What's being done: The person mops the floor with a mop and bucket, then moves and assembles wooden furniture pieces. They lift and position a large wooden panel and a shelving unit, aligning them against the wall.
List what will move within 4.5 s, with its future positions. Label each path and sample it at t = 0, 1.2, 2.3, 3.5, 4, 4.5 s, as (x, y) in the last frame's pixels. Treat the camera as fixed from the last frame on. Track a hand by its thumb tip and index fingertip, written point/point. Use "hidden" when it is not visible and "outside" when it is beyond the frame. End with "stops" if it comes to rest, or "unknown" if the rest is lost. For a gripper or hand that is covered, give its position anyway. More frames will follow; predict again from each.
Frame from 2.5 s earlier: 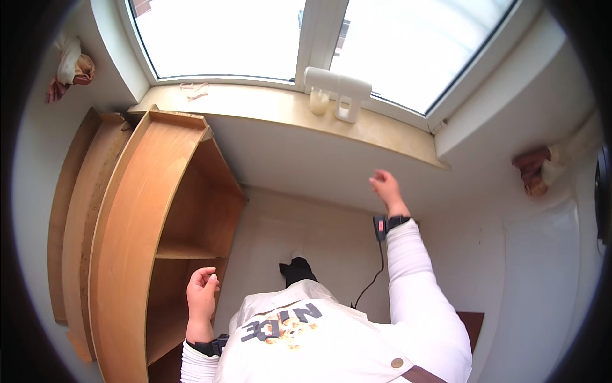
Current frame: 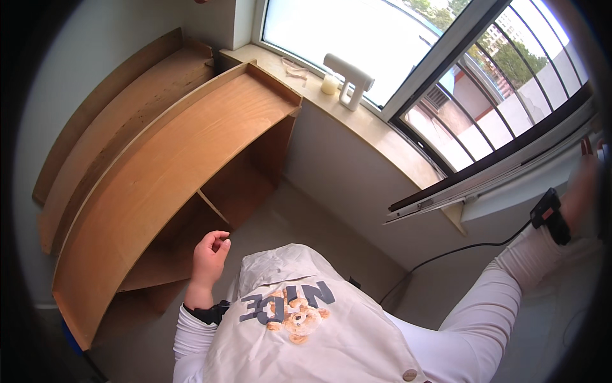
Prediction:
framed glass window sash: (516, 165) (505, 236) hidden hidden hidden hidden
left hand: (228, 242)/(226, 236) (240, 365)/(235, 360) outside outside outside outside

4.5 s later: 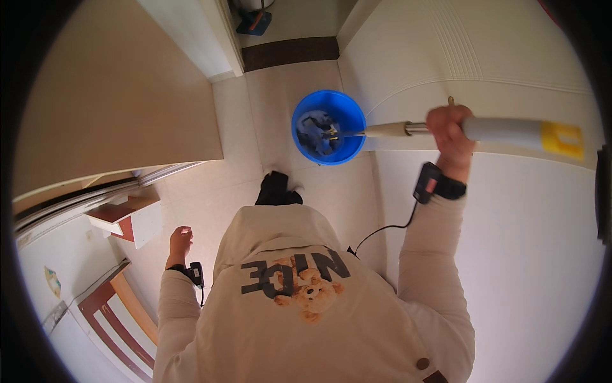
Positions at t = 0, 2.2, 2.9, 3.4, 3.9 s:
sponge mop with gray and yellow handle: (384, 129) (448, 252) (412, 192) (449, 282) (451, 227)
left hand: (190, 231)/(190, 228) (333, 110)/(330, 112) (329, 113)/(321, 125) (329, 96)/(331, 106) (335, 107)/(331, 117)

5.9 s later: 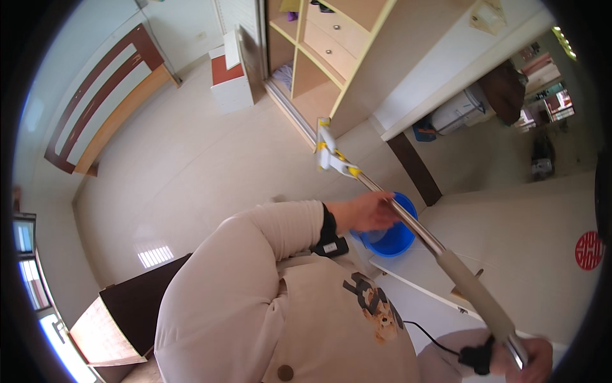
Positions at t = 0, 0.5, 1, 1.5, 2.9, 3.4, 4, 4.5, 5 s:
sponge mop with gray and yellow handle: (453, 268) (273, 104) (274, 95) (340, 153) (280, 130) (356, 165) (330, 141) (357, 186) (376, 210)
left hand: (391, 195)/(392, 206) (267, 117)/(269, 118) (275, 108)/(263, 113) (336, 162)/(318, 163) (303, 140)/(295, 141) (381, 181)/(376, 187) (339, 168)/(340, 166) (366, 206)/(359, 210) (384, 228)/(376, 232)

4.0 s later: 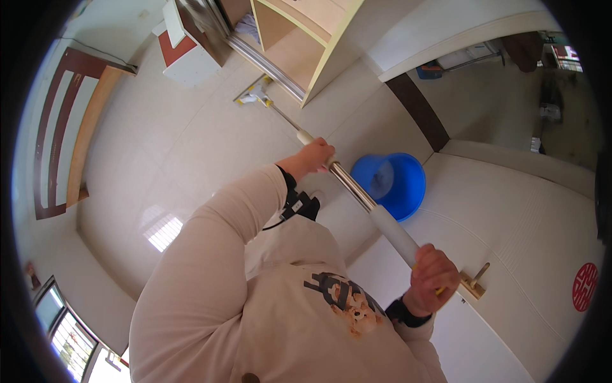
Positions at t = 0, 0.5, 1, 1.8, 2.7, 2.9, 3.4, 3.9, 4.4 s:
sponge mop with gray and yellow handle: (314, 147) (355, 210) (380, 233) (393, 212) (417, 149) (393, 119) (337, 201) (292, 279) (296, 244)
left hand: (332, 159)/(332, 154) (368, 210)/(360, 212) (390, 234)/(381, 235) (394, 214)/(390, 218) (401, 164)/(405, 160) (388, 131)/(387, 129) (339, 212)/(334, 211) (303, 273)/(301, 272) (306, 240)/(304, 238)
right hand: (420, 279)/(427, 285) (436, 338)/(442, 344) (457, 352)/(454, 359) (464, 328)/(465, 332) (418, 300)/(432, 302) (379, 227)/(391, 233) (310, 371)/(321, 373) outside (265, 372)/(272, 379)

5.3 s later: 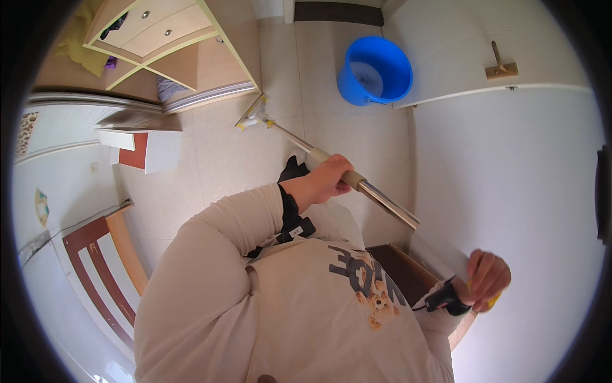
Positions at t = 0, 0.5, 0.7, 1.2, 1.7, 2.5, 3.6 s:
sponge mop with gray and yellow handle: (333, 166) (357, 113) (399, 112) (464, 152) (484, 167) (496, 130) (310, 85)
left hand: (349, 167)/(349, 166) (375, 124)/(374, 126) (417, 121)/(415, 124) (471, 158)/(465, 162) (486, 174)/(480, 180) (429, 80)/(427, 83) (189, 84)/(183, 73)
right hand: (471, 307)/(482, 300) (541, 186)/(536, 193) (563, 180)/(557, 187) (568, 214)/(564, 219) (567, 239)/(563, 239) (518, 160)/(522, 166) (264, 107)/(271, 102)

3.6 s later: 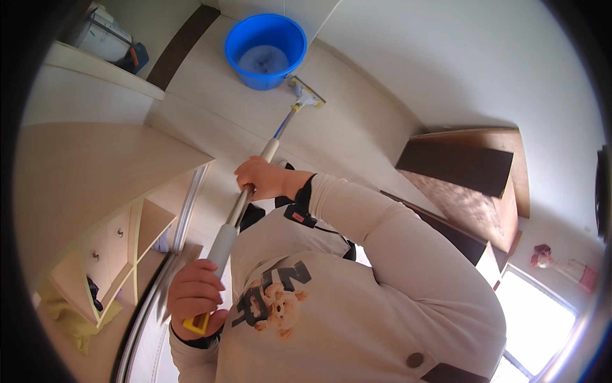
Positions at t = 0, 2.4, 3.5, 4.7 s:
sponge mop with gray and yellow handle: (264, 161) (168, 24) hidden hidden
right hand: (250, 199)/(248, 191) (351, 305)/(349, 306) (262, 335)/(260, 332) (314, 325)/(313, 322)

